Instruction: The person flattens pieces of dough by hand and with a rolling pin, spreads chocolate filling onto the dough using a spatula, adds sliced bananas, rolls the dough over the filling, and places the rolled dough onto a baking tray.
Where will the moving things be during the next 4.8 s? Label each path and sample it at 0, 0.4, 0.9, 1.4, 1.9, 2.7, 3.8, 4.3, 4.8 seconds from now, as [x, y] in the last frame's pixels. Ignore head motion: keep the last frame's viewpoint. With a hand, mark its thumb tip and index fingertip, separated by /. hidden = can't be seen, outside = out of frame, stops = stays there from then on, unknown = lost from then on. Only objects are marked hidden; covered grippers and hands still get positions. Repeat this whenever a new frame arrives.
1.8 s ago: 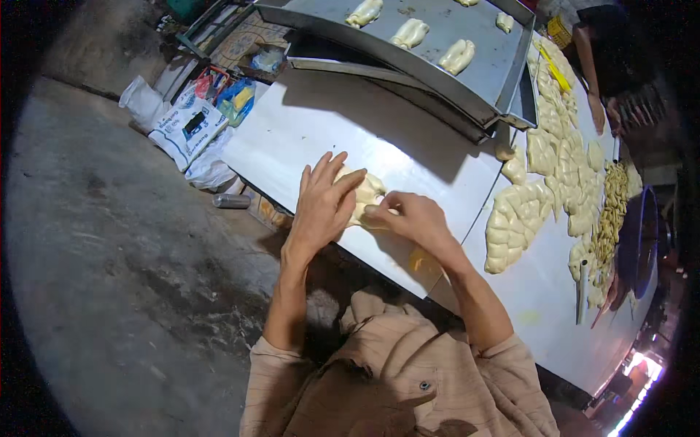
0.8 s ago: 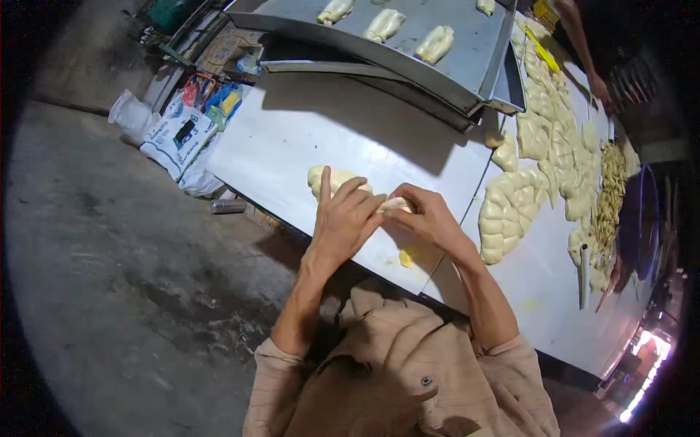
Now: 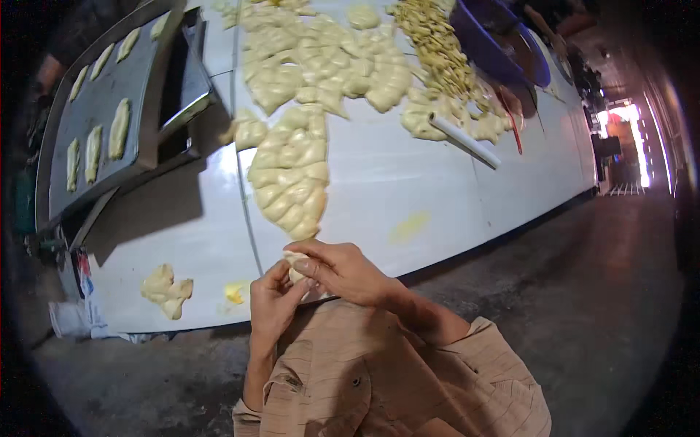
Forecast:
small piece of pale dough: [296, 265] [299, 246] [337, 234] [389, 221] [387, 210] stops
white rolling pin: [465, 141] [465, 141] [465, 141] [465, 141] [465, 141] [460, 137] [386, 184] [390, 197] [396, 239]
left hand: [314, 279]/[305, 255] [297, 260]/[284, 244] [331, 248]/[318, 225] [381, 232]/[364, 196] [392, 250]/[384, 215] [398, 261]/[373, 227] [348, 152]/[327, 126] [377, 177]/[359, 138] [389, 250]/[366, 219]
right hand: [299, 270]/[297, 245] [413, 237]/[430, 201] [394, 233]/[405, 192] [390, 226]/[381, 209] [394, 239]/[389, 198] [460, 163]/[467, 144] [393, 155]/[393, 124] [403, 202]/[392, 170] [411, 240]/[402, 219]

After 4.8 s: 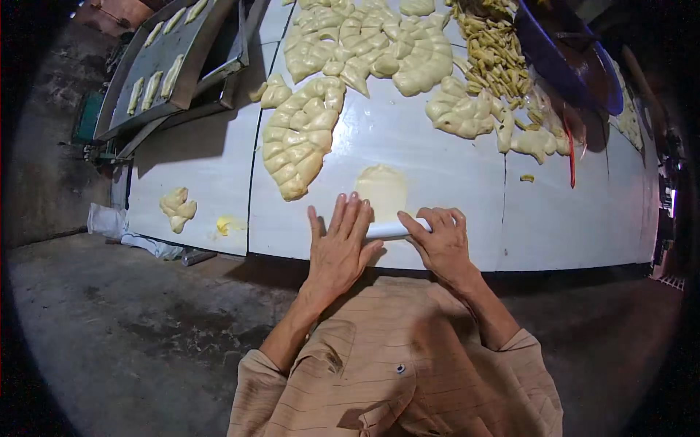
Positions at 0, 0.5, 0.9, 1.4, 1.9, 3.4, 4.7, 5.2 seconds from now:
small piece of pale dough: hidden hidden hidden hidden hidden [193, 218] [201, 206] [254, 206]
white rolling pin: [387, 229] [388, 177] [384, 147] [441, 135] stops
left hand: [378, 239]/[362, 199] [365, 146]/[351, 115] [369, 96]/[362, 69] [393, 200]/[376, 150] [374, 253]/[364, 208] [195, 224]/[178, 216] [200, 219]/[181, 192] [204, 217]/[198, 201]
right hand: [408, 237]/[401, 211] [409, 155]/[417, 125] [405, 163]/[406, 135] [379, 203]/[388, 153] [386, 275]/[390, 229] [198, 204]/[196, 191] [199, 211]/[205, 197] [250, 208]/[257, 208]

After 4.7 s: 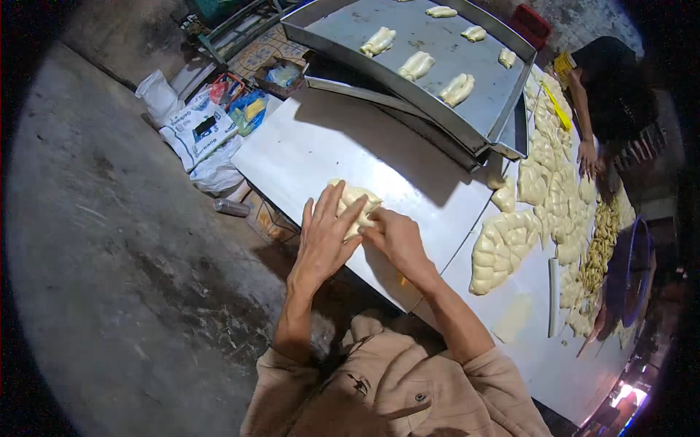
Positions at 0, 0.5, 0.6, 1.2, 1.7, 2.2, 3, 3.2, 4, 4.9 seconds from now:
small piece of pale dough: [365, 222] [468, 291] [491, 304] [518, 353] [521, 353] [527, 341] [515, 343] [515, 341] [519, 344] [517, 338]
left hand: [358, 235]/[360, 195] [359, 233]/[359, 212] [357, 231]/[357, 209] [517, 357]/[515, 344] [518, 352]/[516, 342] [512, 353]/[524, 334] [500, 365]/[517, 335] [501, 368]/[516, 336] [499, 369]/[519, 337] [507, 373]/[522, 347]
right hand: [363, 228]/[370, 214] [466, 291]/[459, 289] [494, 300]/[484, 299] [529, 354]/[528, 342] [531, 351]/[532, 343] [530, 344]/[539, 330] [504, 366]/[524, 338] [506, 366]/[525, 339] [517, 350]/[530, 325] [541, 318]/[554, 308]

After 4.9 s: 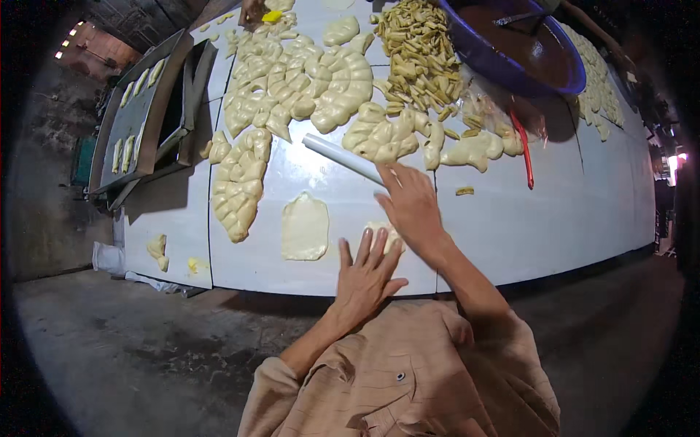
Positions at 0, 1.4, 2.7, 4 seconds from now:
white rolling pin: [357, 164] [386, 220] [453, 190] [396, 175]
left hand: [406, 281]/[398, 241] [375, 200]/[357, 159] [378, 242]/[357, 199] [385, 141]/[356, 106]
right hand: [378, 196]/[382, 170] [403, 232]/[403, 203] [456, 205]/[467, 186] [407, 179]/[409, 149]

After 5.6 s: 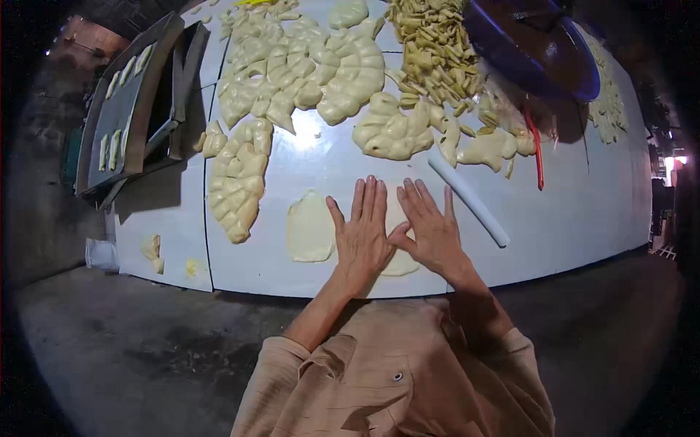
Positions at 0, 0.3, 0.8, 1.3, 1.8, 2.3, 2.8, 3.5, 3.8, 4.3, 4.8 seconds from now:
red spatula: [536, 146] [536, 146] [536, 146] [536, 146] [536, 146] [549, 139] [523, 50] [515, 68] [527, 68] [508, 146] [413, 226]
left hand: [404, 222]/[377, 184] [358, 228]/[333, 188] [328, 231]/[299, 190] [383, 298]/[382, 251] [388, 299]/[391, 265] [379, 275]/[348, 253] [362, 269]/[307, 263] [362, 269]/[314, 266] [362, 270]/[314, 270] [369, 260]/[323, 254] [378, 261]/[331, 252]
right hand: [386, 238]/[400, 190] [373, 231]/[388, 186] [326, 248]/[328, 202] [380, 285]/[396, 241] [509, 188]/[519, 169] [558, 161]/[559, 149] [543, 61]/[534, 50] [527, 71]/[519, 67] [537, 72]/[527, 69] [523, 151]/[507, 139] [445, 228]/[432, 215]

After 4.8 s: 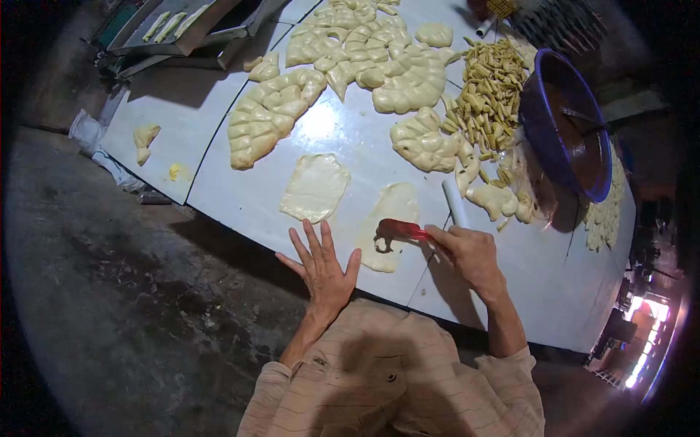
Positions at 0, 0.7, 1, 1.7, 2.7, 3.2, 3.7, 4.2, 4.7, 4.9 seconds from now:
red spatula: [409, 231] [415, 237] [413, 235] [535, 174] [549, 145] [549, 150] [557, 151] [516, 156] [335, 201] [334, 206]
left hand: [356, 251]/[319, 221] [354, 248]/[323, 218] [354, 247]/[321, 218] [332, 248]/[306, 222] [331, 251]/[294, 224] [330, 248]/[295, 223] [331, 248]/[294, 224] [332, 250]/[299, 216] [324, 262]/[323, 216] [337, 253]/[338, 203]
right hand: [435, 246]/[429, 230] [439, 251]/[438, 236] [430, 252]/[430, 238] [539, 193]/[533, 187] [557, 154]/[554, 150] [557, 156]/[553, 153] [565, 158]/[558, 158] [528, 171]/[519, 163] [359, 223]/[367, 212] [355, 225]/[364, 221]

